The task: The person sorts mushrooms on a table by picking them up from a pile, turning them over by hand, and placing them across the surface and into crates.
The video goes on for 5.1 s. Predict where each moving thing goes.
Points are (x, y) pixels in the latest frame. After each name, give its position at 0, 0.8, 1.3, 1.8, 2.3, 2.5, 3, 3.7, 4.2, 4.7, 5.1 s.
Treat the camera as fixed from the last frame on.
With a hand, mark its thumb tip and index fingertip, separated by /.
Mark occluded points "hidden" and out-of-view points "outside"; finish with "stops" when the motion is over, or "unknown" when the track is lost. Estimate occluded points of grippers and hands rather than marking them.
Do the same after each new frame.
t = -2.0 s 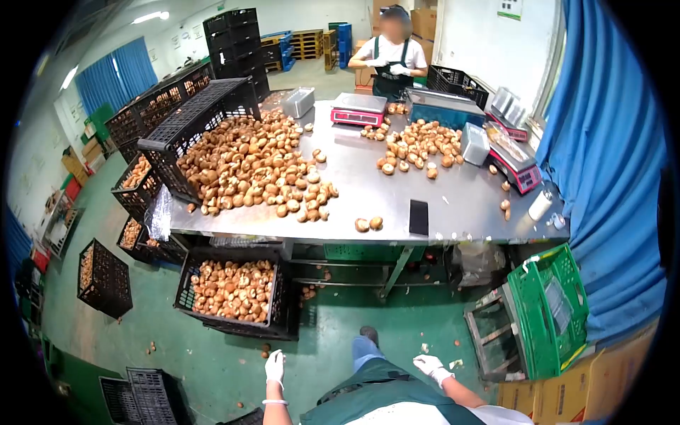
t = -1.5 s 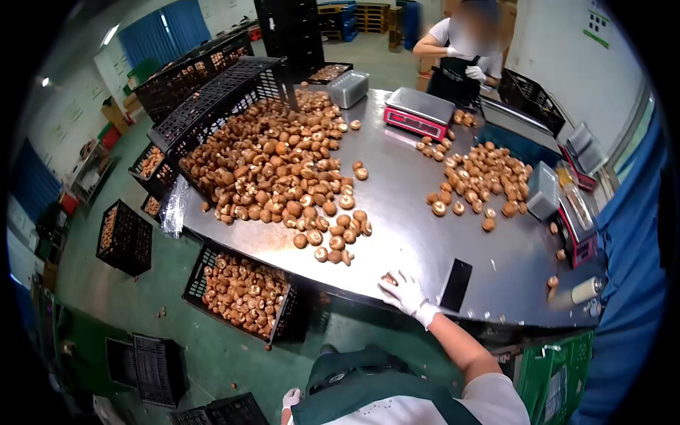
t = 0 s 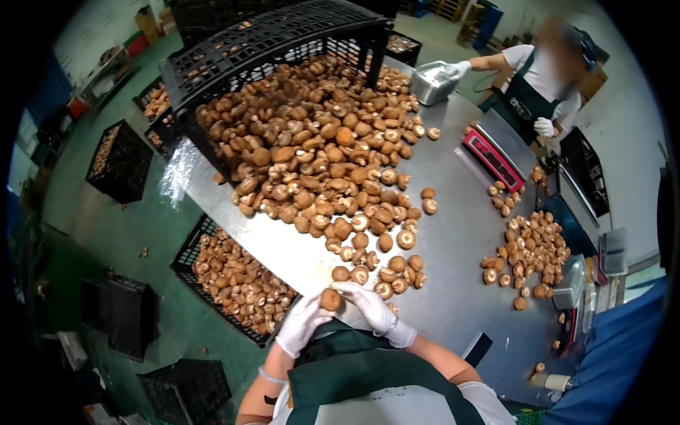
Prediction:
brown shiitake mushroom: (330, 300) (434, 255) (405, 245) (354, 278) (481, 238) hidden hidden hidden hidden hidden hidden
left hand: (315, 302)/(324, 292) (295, 279)/(291, 269) (341, 283)/(336, 262) (341, 281)/(335, 261) (296, 282)/(291, 270) (272, 264)/(262, 252) (236, 187)/(224, 183) (284, 216)/(267, 203) (272, 229)/(265, 219) (287, 233)/(272, 220) (284, 255)/(275, 239)
right hand: (354, 293)/(335, 285) (439, 240)/(432, 240) (416, 243)/(405, 237) (370, 270)/(350, 268) (498, 236)/(481, 230) (474, 219)/(461, 216) (256, 198)/(243, 163) (308, 223)/(298, 200) (362, 268)/(363, 238) (363, 264)/(366, 232) (393, 241)/(393, 230)

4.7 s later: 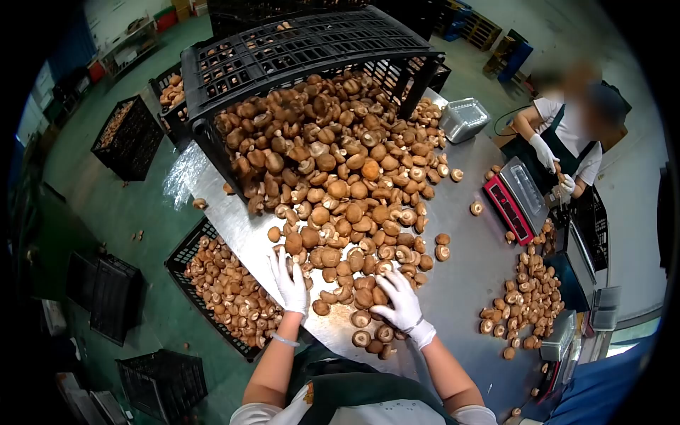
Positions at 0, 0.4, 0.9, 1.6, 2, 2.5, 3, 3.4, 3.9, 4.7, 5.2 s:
brown shiitake mushroom: hidden hidden hidden (383, 291) (393, 286) (451, 285) hidden hidden hidden hidden hidden
brown shiitake mushroom: (321, 307) (321, 307) (321, 307) (321, 307) (321, 307) (321, 307) (318, 304) (302, 308) hidden hidden hidden
brown shiitake mushroom: hidden hidden hidden hidden hidden hidden (345, 268) (322, 321) hidden hidden hidden
left hand: (297, 265)/(283, 248) (290, 287)/(283, 269) (358, 316)/(362, 294) (306, 303)/(296, 285) (330, 269)/(329, 247) (223, 282)/(207, 271) (325, 312)/(315, 291) (293, 314)/(301, 300) (205, 306)/(197, 298) (232, 298)/(222, 289) (298, 281)/(287, 264)
right hand: (371, 309)/(379, 278) (404, 289)/(406, 278) (405, 301)/(410, 274) (382, 298)/(384, 280) (406, 282)/(394, 275) (473, 281)/(458, 271) (346, 271)/(349, 249) (327, 325)/(323, 306) (279, 329)/(276, 305) (279, 286)/(275, 258) (338, 276)/(333, 258)

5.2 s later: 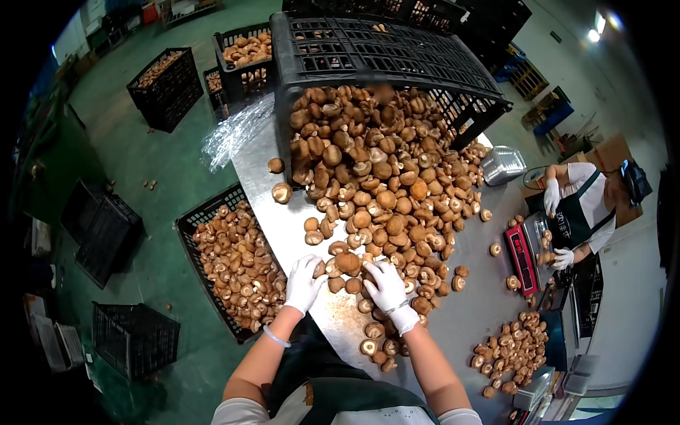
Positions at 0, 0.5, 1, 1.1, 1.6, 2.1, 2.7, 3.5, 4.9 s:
brown shiitake mushroom: (369, 274) (383, 285) hidden hidden hidden hidden hidden hidden hidden
large brown shiitake mushroom: (347, 262) (347, 262) (347, 262) (347, 262) (327, 262) (289, 264) (307, 255) (298, 255) hidden
white-stemmed shiitake mushroom: hidden hidden hidden hidden hidden (362, 220) (352, 229) (341, 220) (495, 329)
left hand: (325, 277)/(319, 258) (308, 277)/(318, 265) (311, 303)/(321, 301) (319, 297)/(322, 296) (313, 268)/(323, 259) (272, 265)/(287, 257) (289, 256)/(306, 254) (289, 257)/(296, 249) (284, 201)/(279, 184)
right hand: (366, 282)/(367, 264) (398, 279)/(381, 264) (313, 316)/(310, 298) (336, 291)/(332, 281) (344, 267)/(336, 247) (362, 229)/(364, 213) (361, 232)/(361, 220) (348, 218)/(347, 207) (503, 336)/(493, 323)

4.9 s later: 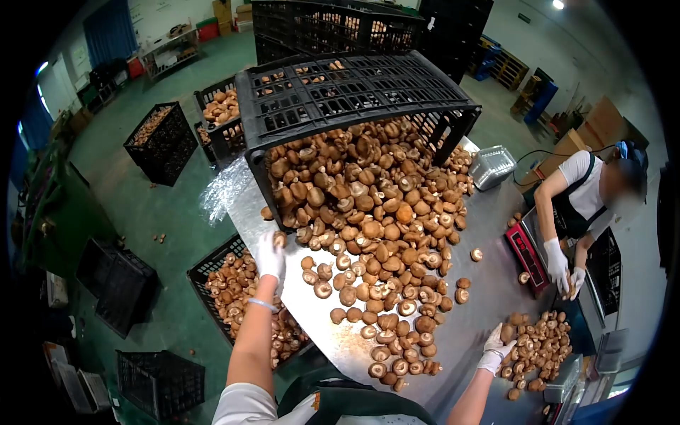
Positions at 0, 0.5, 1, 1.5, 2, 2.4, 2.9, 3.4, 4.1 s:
left hand: (278, 246)/(272, 230) (294, 267)/(286, 253) (333, 294)/(324, 277) (312, 280)/(297, 263) (316, 214)/(303, 191) (306, 212)/(309, 182) (319, 245)/(317, 233) (310, 245)/(304, 223) (297, 232)/(310, 227)
right hand: (518, 338)/(506, 326) (401, 267)/(410, 245) (372, 276)/(367, 258) (375, 262)/(380, 244) (367, 260)/(368, 237) (368, 260)/(370, 238) (366, 260)/(369, 238) (316, 263)/(313, 239) (363, 242)/(353, 231)

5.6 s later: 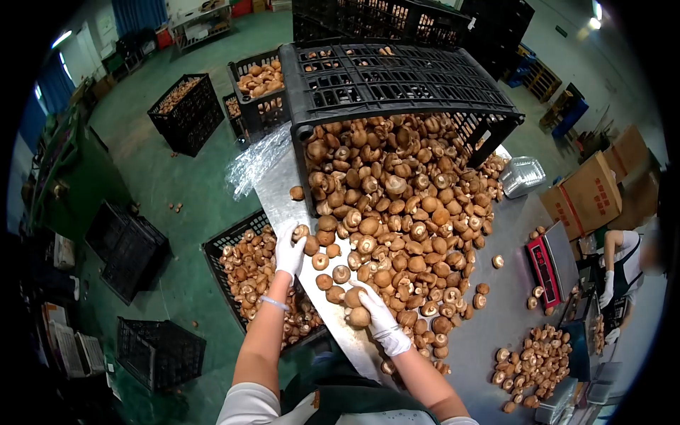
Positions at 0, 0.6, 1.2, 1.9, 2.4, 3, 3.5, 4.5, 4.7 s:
handful of shiitake mushrooms: (357, 307) (353, 313) (471, 327) hidden hidden hidden hidden hidden hidden
brown shiitake mushroom: (301, 234) (323, 281) hidden hidden hidden hidden hidden hidden hidden
brown shiitake mushroom: hidden hidden hidden (372, 225) (381, 255) hidden hidden hidden hidden
white-stemmed shiitake mushroom: hidden hidden hidden hidden (355, 222) (359, 225) (370, 276) hidden hidden
left hand: (304, 240)/(296, 225) (307, 276)/(324, 271) (307, 283)/(305, 272) (298, 241)/(300, 231) (255, 246)/(253, 240) (325, 226)/(321, 217) (365, 273)/(371, 273) (322, 253)/(317, 234) (347, 208)/(347, 190)
right hand: (359, 293)/(349, 284) (358, 304)/(353, 285) (500, 323)/(480, 311) (376, 238)/(384, 219) (376, 262)/(381, 245) (365, 232)/(368, 210) (361, 285)/(370, 253) (386, 340)/(386, 324) (390, 337)/(390, 321)

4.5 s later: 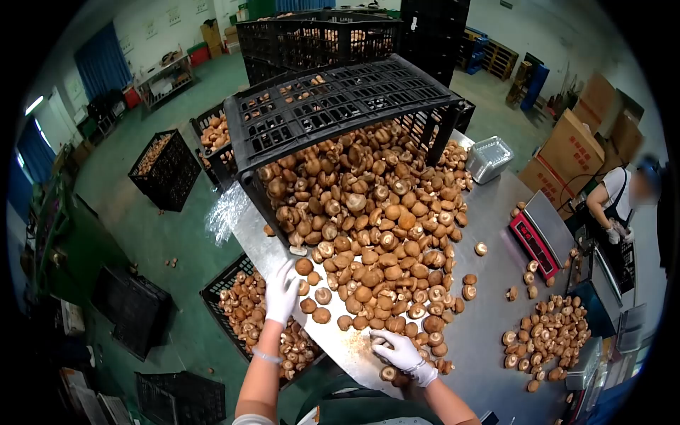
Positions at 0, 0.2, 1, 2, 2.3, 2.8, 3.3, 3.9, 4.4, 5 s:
handful of shiitake mushrooms: hidden hidden (337, 269) (378, 330) (467, 330) hidden hidden hidden hidden hidden
brown shiitake mushroom: hidden hidden hidden (283, 256) (240, 306) hidden hidden hidden hidden hidden
left hand: (296, 279)/(289, 263) (315, 233)/(311, 217) (327, 262)/(333, 250) (280, 260)/(277, 250) (244, 310)/(234, 298) (330, 335)/(326, 323) (363, 325)/(356, 305) (359, 325)/(351, 303) (357, 324)/(353, 304) unknown
right hand: (373, 349)/(371, 333) (376, 345)/(375, 330) (374, 307)/(370, 290) (390, 316)/(369, 312) (486, 321)/(470, 317) (495, 326)/(492, 318) (366, 303)/(367, 275) (425, 346)/(437, 328) (453, 374)/(471, 363) unknown

